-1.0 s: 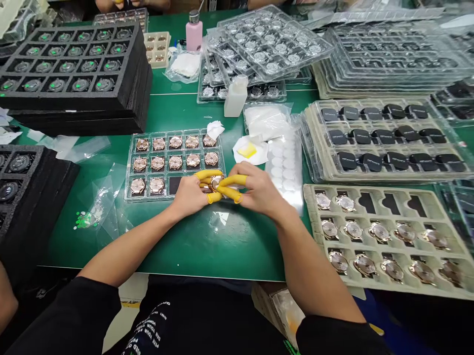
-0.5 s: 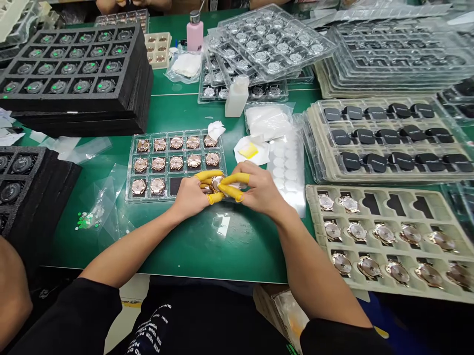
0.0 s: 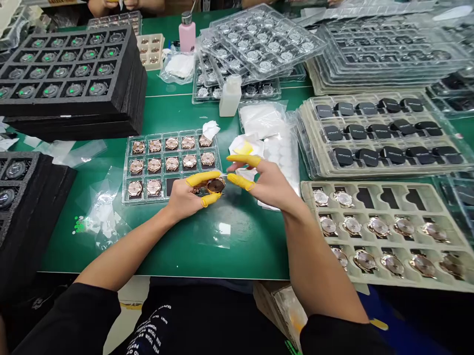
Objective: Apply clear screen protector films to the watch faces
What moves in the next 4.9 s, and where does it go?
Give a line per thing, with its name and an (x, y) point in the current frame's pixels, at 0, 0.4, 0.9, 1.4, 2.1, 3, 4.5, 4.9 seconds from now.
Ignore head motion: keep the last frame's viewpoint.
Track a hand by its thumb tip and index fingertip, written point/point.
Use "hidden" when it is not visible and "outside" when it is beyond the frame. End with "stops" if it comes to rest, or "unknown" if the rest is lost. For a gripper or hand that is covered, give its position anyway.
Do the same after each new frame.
rose gold watch case: (215, 185) (219, 194) (221, 194) (212, 181) stops
small yellow cleaning pad: (244, 148) (244, 148) (244, 148) (244, 148) (244, 148) (244, 148) (257, 151) (233, 170)
left hand: (219, 196)/(219, 175) (219, 200)/(227, 190) (221, 202)/(228, 188) (219, 196)/(217, 172) stops
right hand: (231, 173)/(230, 158) (228, 182)/(227, 177) (231, 174)/(228, 174) (228, 168)/(229, 171) (217, 176)/(219, 180) (217, 177)/(218, 181) (251, 156)/(261, 141) (233, 165)/(240, 169)

